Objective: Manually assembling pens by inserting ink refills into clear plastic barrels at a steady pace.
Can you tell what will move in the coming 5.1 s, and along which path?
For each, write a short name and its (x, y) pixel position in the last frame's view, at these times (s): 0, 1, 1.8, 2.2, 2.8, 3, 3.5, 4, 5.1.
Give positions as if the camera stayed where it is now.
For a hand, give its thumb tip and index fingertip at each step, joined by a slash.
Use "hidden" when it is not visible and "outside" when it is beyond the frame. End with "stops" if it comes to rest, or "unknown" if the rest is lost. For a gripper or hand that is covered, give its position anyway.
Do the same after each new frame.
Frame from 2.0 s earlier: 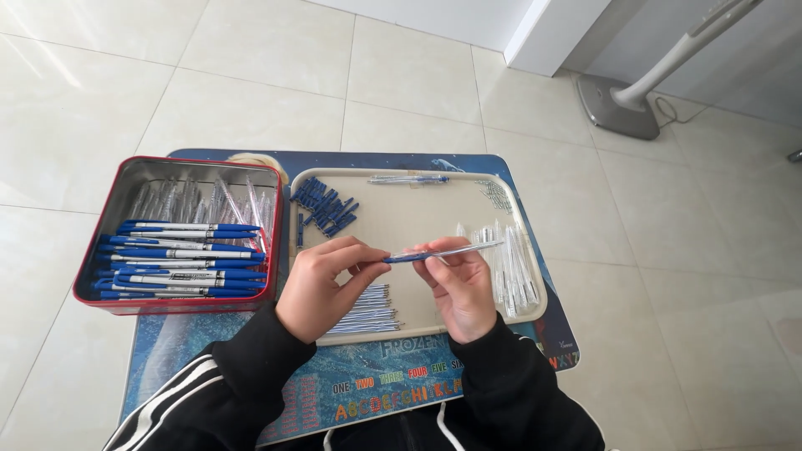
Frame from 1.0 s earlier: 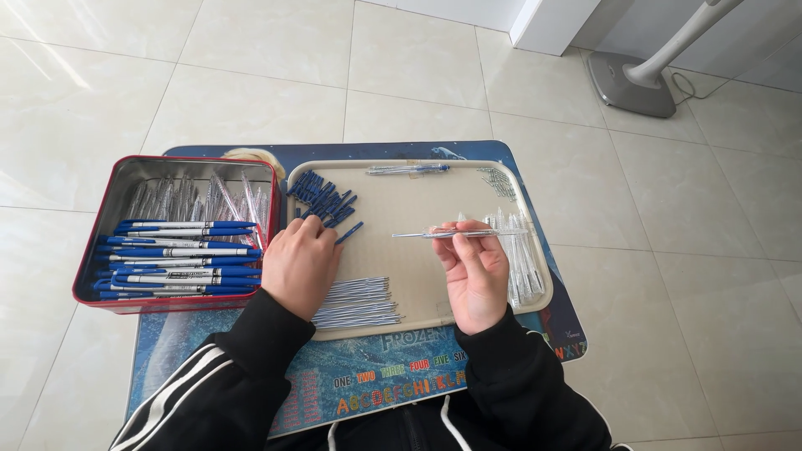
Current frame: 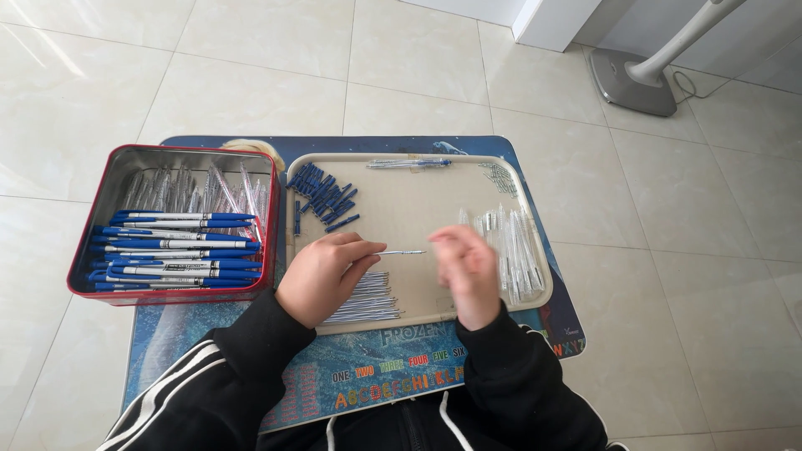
clear pen barrel: (482, 241) (555, 177) (511, 194) hidden hidden hidden hidden hidden hidden
ink refill: (382, 253) (357, 275) hidden hidden hidden hidden hidden hidden hidden
clear pen barrel: (401, 165) (401, 165) (401, 165) (401, 165) (399, 165) (443, 181) (441, 241) (460, 228) (480, 225)
blue pen plunger: (432, 164) (432, 164) (432, 164) (432, 164) (416, 197) (410, 211) (398, 249) (383, 229) (313, 210)
left hand: (373, 255)/(382, 251) (353, 279)/(355, 279) (352, 279)/(352, 281) (351, 279)/(352, 281) (350, 276)/(350, 277) (370, 261)/(374, 239) (376, 258)/(381, 248) (360, 234)/(363, 234) (362, 229)/(364, 217)
right hand: (440, 244)/(431, 243) (517, 187)/(519, 176) (509, 194)/(506, 199) (476, 252)/(487, 241) (427, 166)/(422, 162) (416, 204)/(420, 193) (417, 249)/(420, 240) (444, 231)/(447, 225) (469, 228)/(470, 221)

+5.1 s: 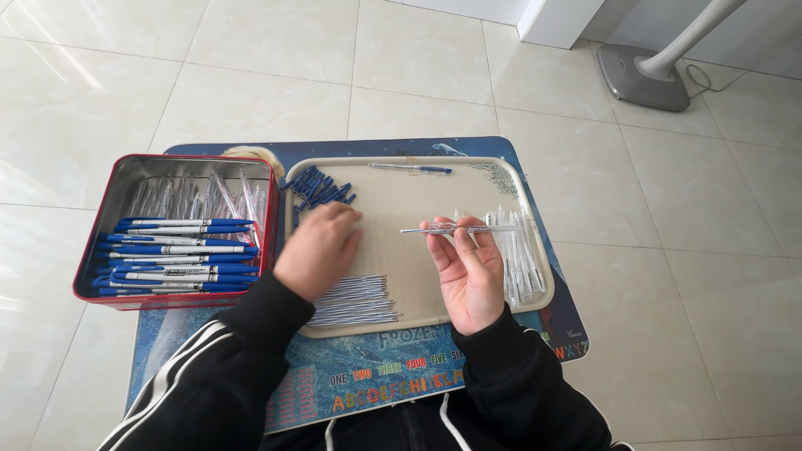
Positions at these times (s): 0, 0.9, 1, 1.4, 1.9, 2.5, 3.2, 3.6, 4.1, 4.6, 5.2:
clear pen barrel: (471, 228) (486, 237) (501, 240) (483, 241) (528, 239) (484, 157) (535, 257) hidden hidden hidden hidden
ink refill: (449, 229) (415, 248) (400, 249) (386, 249) (341, 277) hidden hidden hidden hidden hidden hidden
clear pen barrel: (403, 168) (403, 168) (403, 168) (403, 168) (403, 168) (403, 168) (403, 168) (403, 168) (399, 175) (434, 235) (440, 230)
blue pen plunger: (435, 169) (435, 169) (435, 169) (435, 169) (435, 169) (435, 169) (435, 169) (435, 169) (417, 201) (392, 247) (366, 233)
left hand: (357, 233)/(359, 221) (383, 262)/(394, 255) (377, 259)/(390, 253) (362, 254)/(372, 252) (317, 275)/(326, 270) (338, 282)/(343, 278) (343, 278)/(342, 277) (342, 278)/(343, 277) (343, 278)/(340, 275) (362, 262)/(368, 250) (334, 231)/(342, 244)
right hand: (462, 231)/(462, 224) (450, 240)/(450, 239) (482, 235)/(474, 234) (439, 239)/(433, 232) (494, 238)/(494, 227) (475, 183)/(482, 170) (536, 255)/(542, 252) (500, 211)/(503, 199) (421, 186)/(413, 180) (414, 237)/(415, 239) (439, 229)/(436, 227)

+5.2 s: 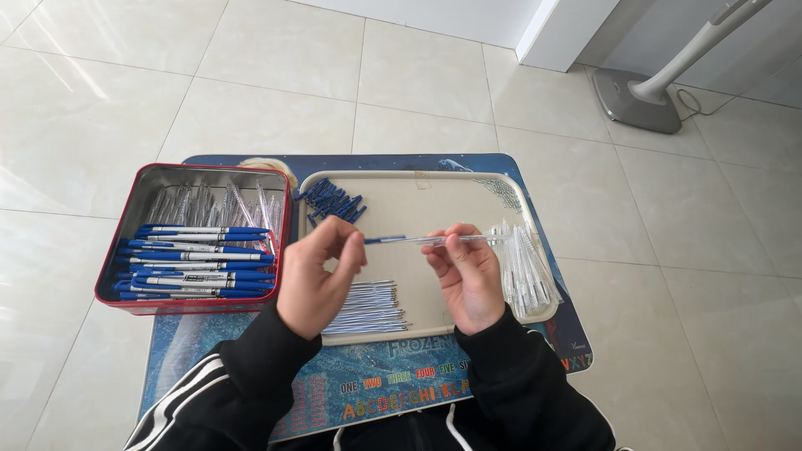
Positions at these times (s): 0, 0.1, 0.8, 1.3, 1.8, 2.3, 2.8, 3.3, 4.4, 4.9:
clear pen barrel: (454, 238) (467, 234) (541, 234) (601, 145) (513, 180) (518, 217) hidden hidden hidden hidden
blue pen plunger: (385, 239) (374, 226) (349, 237) stops
ink refill: (441, 238) (434, 236) (486, 252) (428, 254) (369, 244) (359, 266) (376, 262) hidden hidden hidden
left hand: (357, 235)/(363, 248) (344, 226)/(351, 239) (408, 263)/(410, 233) (419, 265)/(427, 262) (335, 260)/(357, 245) (334, 282)/(344, 271) (374, 287)/(369, 265) (203, 371)/(160, 351) unknown
right hand: (454, 236)/(450, 235) (465, 230)/(460, 230) (507, 240)/(504, 242) (556, 166)/(544, 178) (467, 190)/(463, 189) (510, 220)/(504, 203) (483, 268)/(497, 245) (597, 268)/(571, 277) (606, 269)/(574, 272) (599, 287)/(564, 287)

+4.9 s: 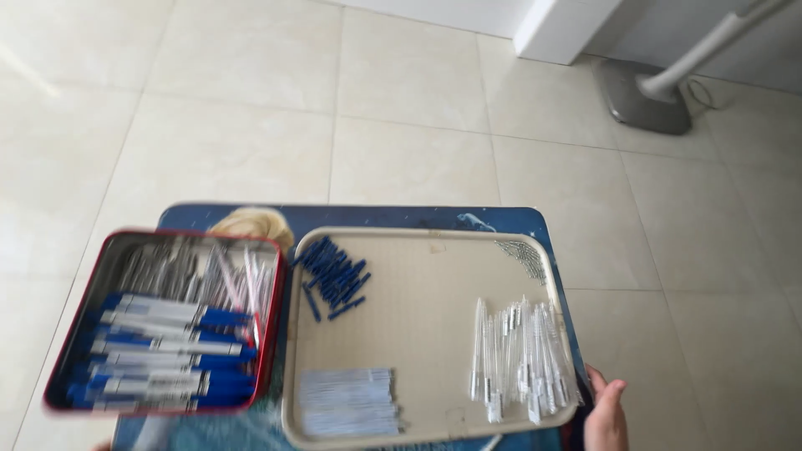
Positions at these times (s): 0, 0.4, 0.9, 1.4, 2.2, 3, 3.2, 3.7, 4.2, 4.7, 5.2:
ink refill: hidden hidden hidden hidden (354, 390) outside outside outside outside outside outside
clear pen barrel: hidden hidden hidden hidden hidden hidden hidden hidden (567, 360) (470, 381) (429, 407)
small metal spring: hidden hidden hidden hidden (522, 269) (507, 443) outside outside outside outside outside
right hand: (623, 379)/(580, 361) (642, 439)/(587, 400) (621, 395)/(586, 356) (612, 377)/(587, 372) (524, 274)/(524, 279) (520, 450)/(511, 441) outside outside (570, 377)/(575, 363) (556, 382)/(552, 372) (462, 400)/(421, 377)

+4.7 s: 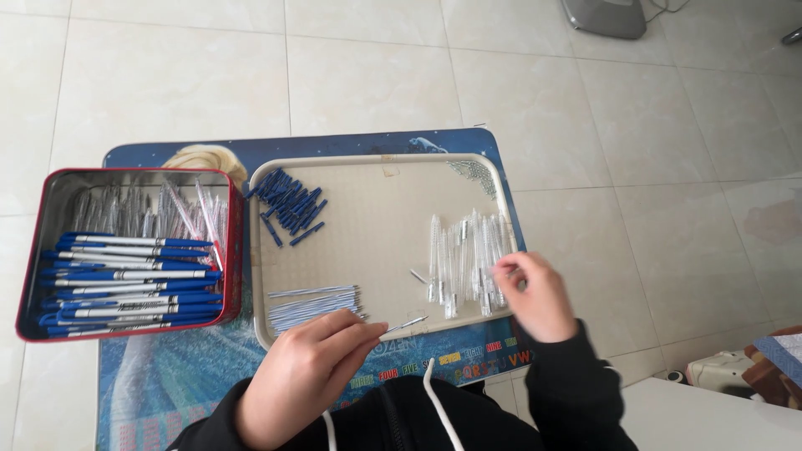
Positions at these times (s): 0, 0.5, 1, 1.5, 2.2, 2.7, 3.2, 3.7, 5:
ink refill: (385, 332) (371, 325) (349, 316) (371, 308) (443, 277) (446, 267) (444, 269) (440, 270) (436, 290)
clear pen barrel: (424, 281) (383, 298) (466, 262) (453, 266) (447, 276) (450, 266) (447, 269) (444, 269) (437, 290)
blue pen plunger: hidden hidden hidden hidden (281, 223) (340, 248) (379, 289) (380, 290) (397, 308)
small metal spring: (415, 321) (401, 314) (379, 298) hidden hidden hidden hidden hidden hidden
left hand: (374, 341)/(383, 328) (363, 335)/(371, 322) (345, 324)/(354, 310) (357, 325)/(363, 310) (283, 249)/(286, 249) (319, 268)/(317, 271) (357, 304)/(357, 301) (358, 303)/(357, 303) (375, 327)/(384, 310)
right hand: (497, 274)/(495, 267) (413, 292)/(375, 273) (436, 276)/(424, 266) (434, 279)/(422, 271) (448, 279)/(434, 269) (451, 265)/(425, 263) (447, 268)/(421, 266) (444, 269)/(418, 267) (421, 303)/(415, 296)

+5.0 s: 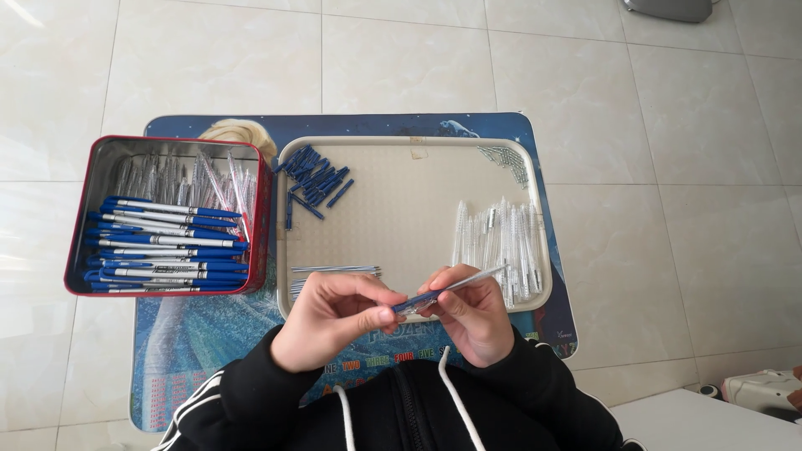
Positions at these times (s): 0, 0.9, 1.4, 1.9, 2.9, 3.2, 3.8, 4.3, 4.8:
ink refill: (457, 286) (464, 293) (463, 285) (425, 147) stops
clear pen barrel: (459, 286) (466, 293) (466, 284) (428, 147) stops
blue pen plunger: (415, 301) (419, 309) (417, 287) (406, 231) (389, 148) stops
ink refill: hidden hidden hidden hidden (343, 269) (345, 269) (339, 259) (337, 259) (376, 277)
small metal spring: hidden hidden hidden hidden hidden hidden hidden (528, 178) (480, 241)
left hand: (391, 319)/(402, 302) (395, 321)/(407, 307) (418, 291)/(414, 286) (374, 153)/(386, 160) (316, 264)/(322, 266) (326, 270)/(322, 268) (319, 261)/(320, 266) (315, 260)/(317, 268) (366, 295)/(384, 278)
right hand: (441, 297)/(435, 289) (440, 304)/(432, 299) (431, 297)/(429, 266) (481, 281)/(478, 248) (561, 250)/(558, 241) (552, 212)/(555, 206) (530, 178)/(525, 179) (537, 182)/(533, 176) (485, 243)/(478, 237)

